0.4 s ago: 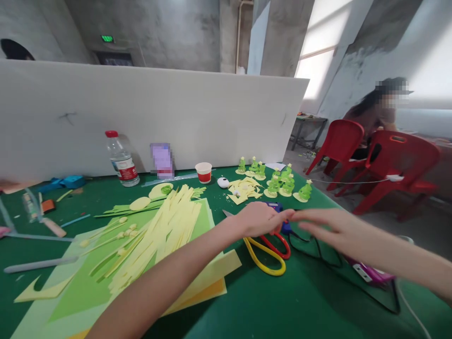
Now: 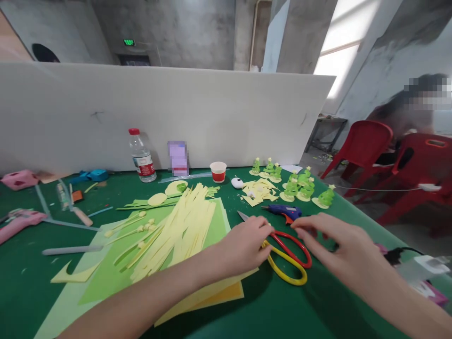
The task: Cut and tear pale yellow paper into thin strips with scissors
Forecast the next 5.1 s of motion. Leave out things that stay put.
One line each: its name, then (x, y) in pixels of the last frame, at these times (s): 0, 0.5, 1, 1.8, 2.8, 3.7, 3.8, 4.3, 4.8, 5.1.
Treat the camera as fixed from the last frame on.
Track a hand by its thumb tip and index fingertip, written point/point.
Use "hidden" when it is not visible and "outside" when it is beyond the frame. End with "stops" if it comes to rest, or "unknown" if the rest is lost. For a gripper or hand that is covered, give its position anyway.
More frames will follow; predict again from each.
wide pale yellow paper strip: (215, 287) (224, 287) (221, 280) (195, 174) (150, 203) (155, 201) (154, 202) (153, 203) (155, 203) (158, 204)
left hand: (273, 248)/(280, 238) (225, 289)/(224, 275) (221, 280)/(221, 289) (218, 198)/(216, 213) (196, 211)/(207, 212) (194, 212)/(194, 213) (195, 210)/(193, 212) (196, 210)/(191, 209) (196, 207)/(195, 208) (197, 206)/(197, 212)
right hand: (298, 231)/(291, 235) (243, 275)/(238, 255) (240, 269)/(243, 269) (217, 165)/(219, 168) (204, 206)/(192, 215) (198, 210)/(199, 215) (197, 212)/(196, 215) (197, 211)/(193, 216) (196, 210)/(195, 214) (198, 209)/(198, 216)

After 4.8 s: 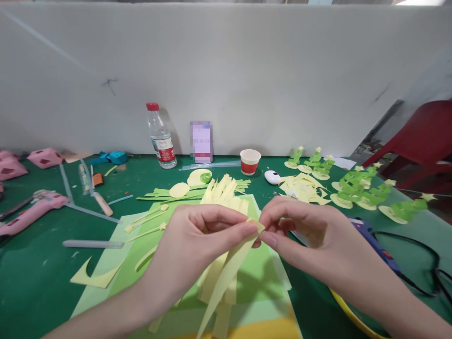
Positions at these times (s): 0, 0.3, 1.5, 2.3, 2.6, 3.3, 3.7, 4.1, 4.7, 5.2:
wide pale yellow paper strip: (227, 273) (232, 271) (224, 268) (231, 284) (233, 286) (255, 303) (265, 331) outside (277, 327) outside
left hand: (258, 230)/(262, 236) (258, 226)/(264, 242) (260, 224)/(258, 243) (270, 252)/(264, 275) (275, 263)/(267, 280) (273, 294)/(266, 320) (284, 319)/outside outside outside outside
right hand: (258, 234)/(257, 242) (259, 232)/(263, 245) (259, 224)/(263, 231) (276, 225)/(283, 239) (270, 248)/(296, 265) (307, 267)/(343, 286) (287, 323)/outside outside (324, 316)/(310, 317) outside

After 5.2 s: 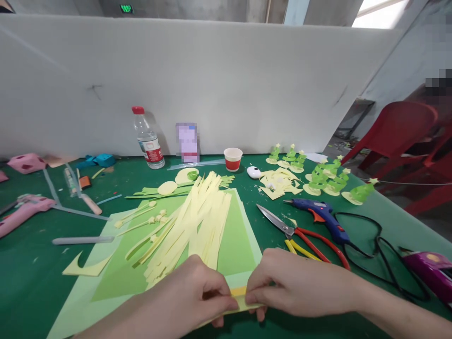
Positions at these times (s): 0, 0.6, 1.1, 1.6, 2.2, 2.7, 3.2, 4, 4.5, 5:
wide pale yellow paper strip: (240, 303) (237, 267) (234, 241) (242, 247) (241, 252) (248, 240) (243, 240) (236, 241) stops
white wireless earbud: (272, 187) (272, 187) (272, 187) (272, 187) (272, 187) (272, 187) (272, 187) (274, 176) (301, 163) (290, 187)
pointed pale yellow paper scrap: hidden hidden hidden hidden hidden hidden hidden (267, 175) (271, 164) (282, 162)
left hand: (235, 297)/(229, 326) (242, 268)/(248, 272) (215, 234)/(220, 242) (234, 252)/(238, 258) (224, 247)/(222, 276) unknown
right hand: (249, 296)/(257, 329) (252, 268)/(263, 292) (255, 250)/(274, 275) (257, 245)/(249, 255) (268, 252)/(268, 260) (311, 240)/(318, 247) (276, 178)/(277, 178) (271, 173)/(270, 174) (296, 168)/(288, 164) (289, 188)/(286, 189)

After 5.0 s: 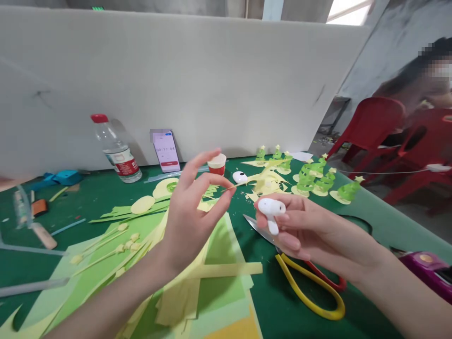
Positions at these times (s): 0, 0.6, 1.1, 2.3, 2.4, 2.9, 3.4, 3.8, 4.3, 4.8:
white wireless earbud: hidden (255, 214) (255, 220) (242, 220) (241, 218) (251, 211) (241, 251) (246, 254) (239, 257) (238, 251)
pointed pale yellow paper scrap: (260, 177) (264, 223) (264, 210) (265, 204) (264, 202) (251, 213) (246, 262) (243, 262) (242, 259) (241, 256)
left hand: (229, 186)/(229, 191) (252, 237)/(264, 232) (246, 224)/(268, 213) (245, 204)/(261, 206) (243, 199)/(262, 206) (252, 219)/(264, 206) (237, 262)/(236, 273) (239, 279)/(244, 254) (233, 277)/(243, 252) (245, 265)/(251, 254)
right hand: (269, 215)/(265, 218) (260, 220)/(264, 217) (255, 227)/(261, 224) (252, 221)/(249, 216) (253, 221)/(249, 212) (264, 224)/(261, 216) (260, 254)/(251, 265) (263, 259)/(259, 263) (256, 264)/(250, 269) (255, 258)/(244, 265)

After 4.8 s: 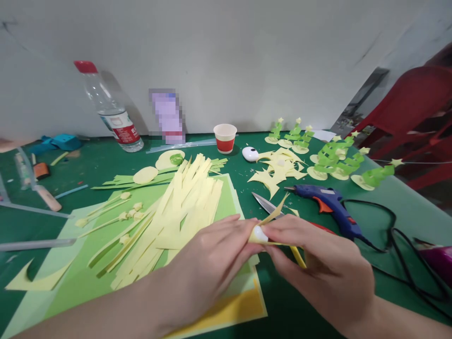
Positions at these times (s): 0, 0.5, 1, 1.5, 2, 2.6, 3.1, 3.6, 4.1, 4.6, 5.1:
white wireless earbud: (259, 234) (258, 228) (254, 226) (260, 223) (262, 232) (261, 249) (260, 267) (260, 262) (260, 257) (260, 264) (258, 248)
pointed pale yellow paper scrap: (254, 236) (255, 224) (251, 232) (253, 207) (264, 216) (280, 245) (274, 244) (292, 261) (278, 253) (278, 253) (243, 209)
left hand: (262, 248)/(266, 234) (246, 244)/(258, 229) (238, 240)/(250, 227) (239, 219)/(251, 205) (256, 244)/(265, 223) (258, 249)/(278, 250) (261, 248)/(292, 238) (265, 279)/(284, 263) (263, 271)/(294, 248) (259, 247)/(290, 255) (232, 210)/(242, 213)
right hand: (273, 240)/(262, 248) (265, 235)/(259, 238) (263, 231)/(257, 233) (261, 226)/(263, 221) (264, 236)/(263, 231) (251, 256)/(257, 255) (258, 252)/(258, 255) unknown

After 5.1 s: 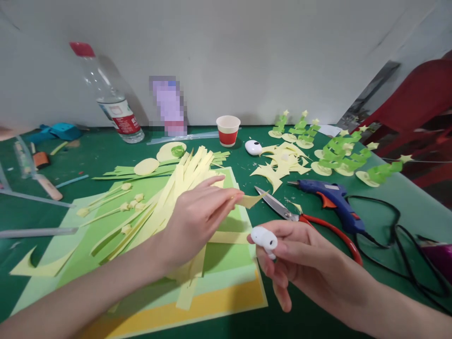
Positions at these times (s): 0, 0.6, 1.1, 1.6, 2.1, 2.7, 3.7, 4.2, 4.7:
white wireless earbud: (264, 239) (268, 249) (265, 257) (270, 234) (311, 183) (314, 222) (296, 209) (290, 209) (287, 217)
pointed pale yellow paper scrap: (248, 201) (286, 220) (287, 244) (265, 186) (285, 144) stops
left hand: (236, 201)/(246, 205) (264, 236)/(290, 220) (267, 239)/(292, 252) (256, 171)/(261, 181) (277, 135)/(286, 135) (319, 233)/(383, 231) (258, 173)/(272, 157) (286, 214)/(271, 238) (292, 232)/(310, 209)
right hand: (266, 246)/(259, 255) (263, 240)/(265, 258) (263, 249)/(265, 259) (270, 238)/(272, 247) (309, 192)/(305, 200) (305, 222)/(305, 246) (288, 218)/(285, 217) (287, 224)/(297, 231) (293, 217)/(289, 225)

